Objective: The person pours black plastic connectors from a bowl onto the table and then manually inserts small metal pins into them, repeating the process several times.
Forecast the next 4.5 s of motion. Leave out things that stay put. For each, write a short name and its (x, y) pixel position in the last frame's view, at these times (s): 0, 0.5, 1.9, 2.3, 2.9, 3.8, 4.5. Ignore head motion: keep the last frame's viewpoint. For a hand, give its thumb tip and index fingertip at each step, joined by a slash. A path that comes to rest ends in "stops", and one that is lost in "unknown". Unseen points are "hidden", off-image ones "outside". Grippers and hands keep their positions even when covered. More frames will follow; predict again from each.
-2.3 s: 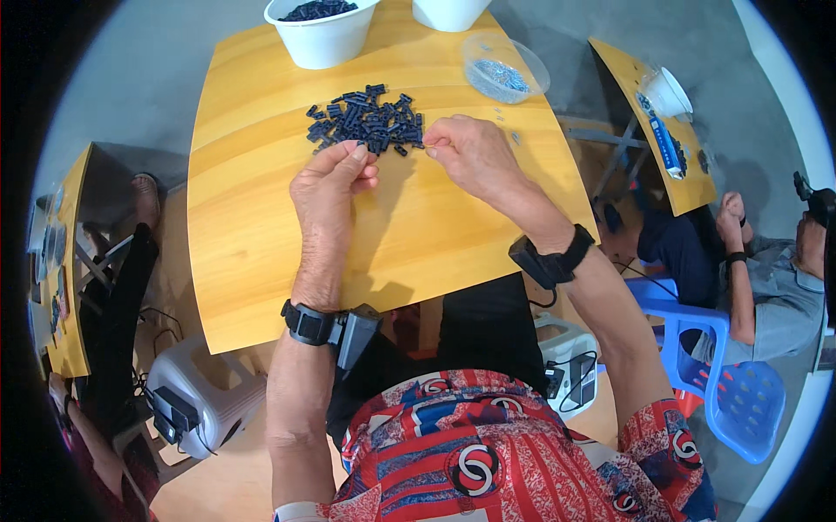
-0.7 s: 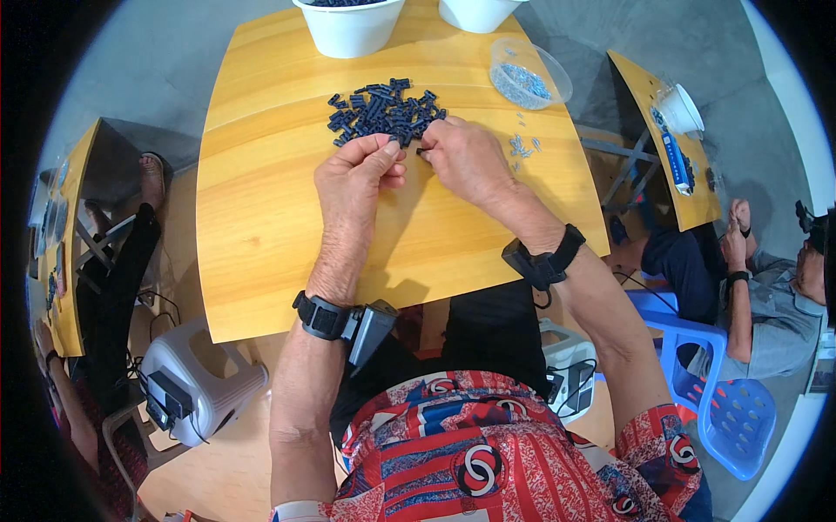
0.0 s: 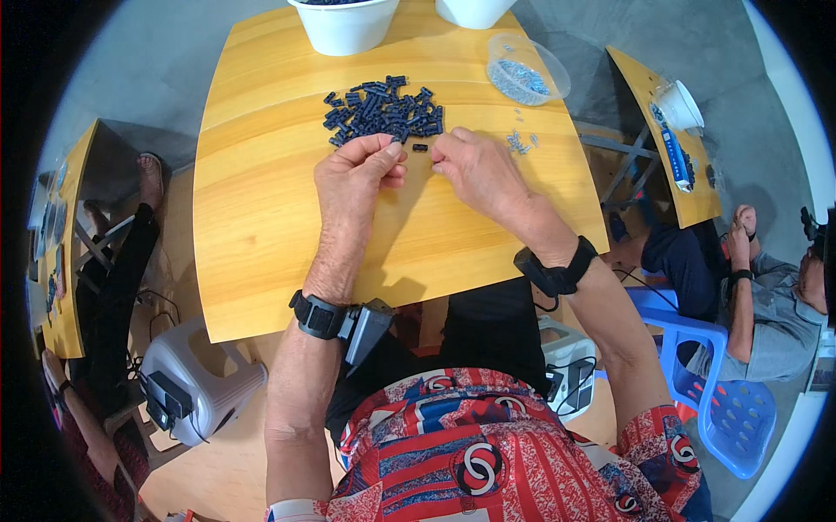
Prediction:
black plastic connector: (396, 140) (432, 163) (435, 167) (435, 165) (436, 167) (436, 165) (438, 180)
small black plastic insert: hidden (455, 163) (439, 161) (438, 158) (441, 161) (441, 162) hidden
left hand: (392, 148)/(392, 144) (424, 172)/(426, 165) (427, 175)/(432, 170) (426, 173)/(431, 168) (429, 176)/(431, 171) (429, 173)/(433, 170) (431, 190)/(435, 183)
right hand: (438, 168)/(443, 164) (456, 157)/(446, 158) (441, 163)/(436, 158) (443, 158)/(436, 156) (445, 157)/(441, 157) (444, 166)/(440, 165) (439, 198)/(456, 187)

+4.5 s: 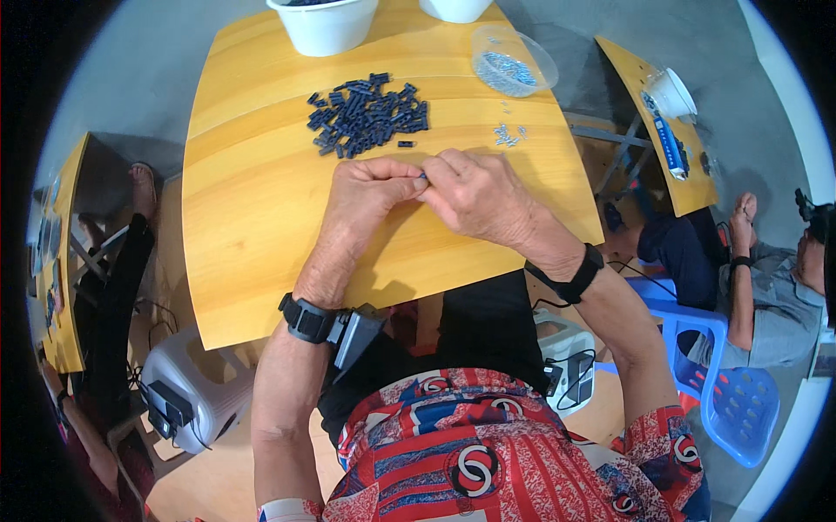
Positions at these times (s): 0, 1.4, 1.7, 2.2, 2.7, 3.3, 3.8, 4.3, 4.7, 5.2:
black plastic connector: (423, 176) hidden (448, 194) (595, 163) hidden hidden hidden hidden hidden hidden
black plastic connector: (406, 144) (406, 144) (406, 144) (406, 144) (406, 144) (402, 150) (406, 153) (412, 153) (415, 159) (418, 167)
left hand: (416, 187)/(420, 180) (411, 203)/(417, 217) (420, 198)/(423, 211) (349, 145)/(360, 148) (324, 135)/(332, 135) (350, 142)/(353, 137) (406, 166)/(405, 160) (401, 160)/(408, 159) (409, 168)/(416, 170) (414, 173)/(422, 178)
right hand: (425, 195)/(441, 183) (418, 222)/(441, 213) (456, 209)/(465, 206) (596, 169)/(596, 151) (578, 160)/(569, 146) (413, 151)/(410, 147) (419, 158)/(422, 151) (422, 164)/(425, 152) (425, 164)/(422, 155) (432, 164)/(427, 160)

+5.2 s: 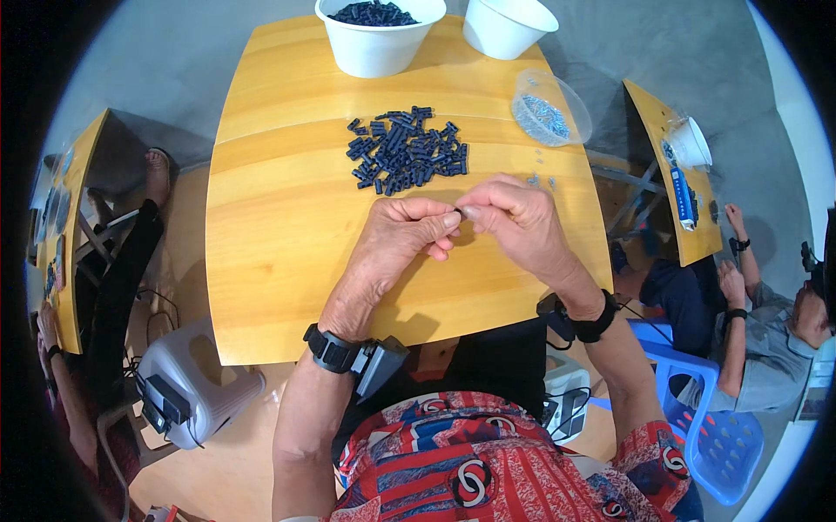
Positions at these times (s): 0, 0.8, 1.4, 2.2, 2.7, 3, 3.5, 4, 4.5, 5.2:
black plastic connector: (458, 213) (468, 225) (468, 222) (461, 216) (462, 219) (462, 217) (464, 221) (476, 234) stops
small metal pin: hidden hidden hidden hidden hidden hidden (522, 235) (501, 234) (481, 231) (478, 233)
left hand: (454, 218)/(459, 222) (463, 231)/(465, 236) (462, 230)/(465, 232) (454, 224)/(457, 222) (456, 227)/(458, 227) (457, 225)/(459, 225) (457, 228)/(460, 228) (469, 243)/(472, 241) stops
right hand: (471, 212)/(468, 207) (474, 147)/(470, 143) (461, 145)/(465, 144) (537, 196)/(537, 191) (530, 213)/(533, 213) (525, 234)/(527, 229) (524, 236)/(524, 231) (508, 233)/(503, 231) (487, 232)/(485, 228) (483, 234)/(480, 230)

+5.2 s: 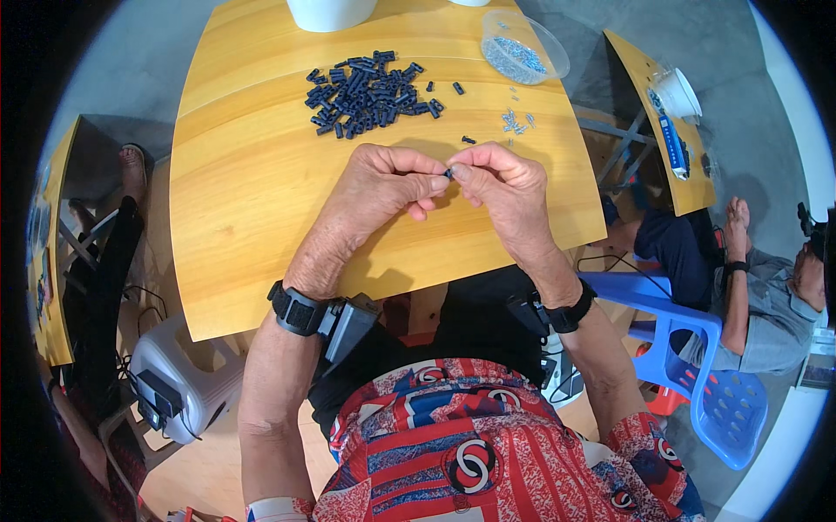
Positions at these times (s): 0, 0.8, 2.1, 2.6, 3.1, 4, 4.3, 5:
black plastic connector: (448, 174) (450, 177) (443, 170) (437, 177) (439, 173) (440, 163) (441, 160) (434, 160)
small black plastic insert: (468, 140) (468, 140) (468, 140) (468, 140) (468, 140) (450, 151) (446, 151) (438, 154)
right hand: (455, 170)/(452, 166) (464, 173)/(450, 155) (466, 175)/(463, 166) (458, 187)/(453, 180) (484, 151)/(482, 141) (458, 150)/(446, 143) (452, 152)/(444, 145) (440, 153)/(437, 150)

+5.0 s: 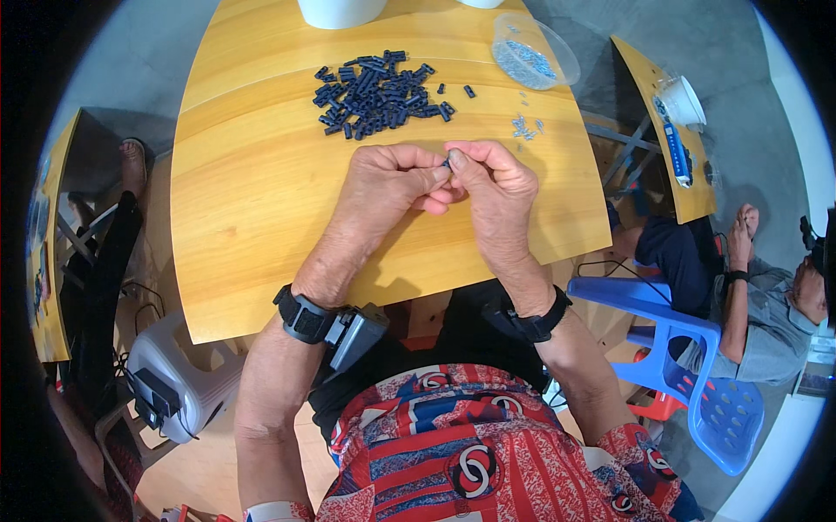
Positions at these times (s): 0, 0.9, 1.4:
right hand: (452, 157)/(449, 154) (460, 168)/(452, 160) (458, 182)/(460, 155)

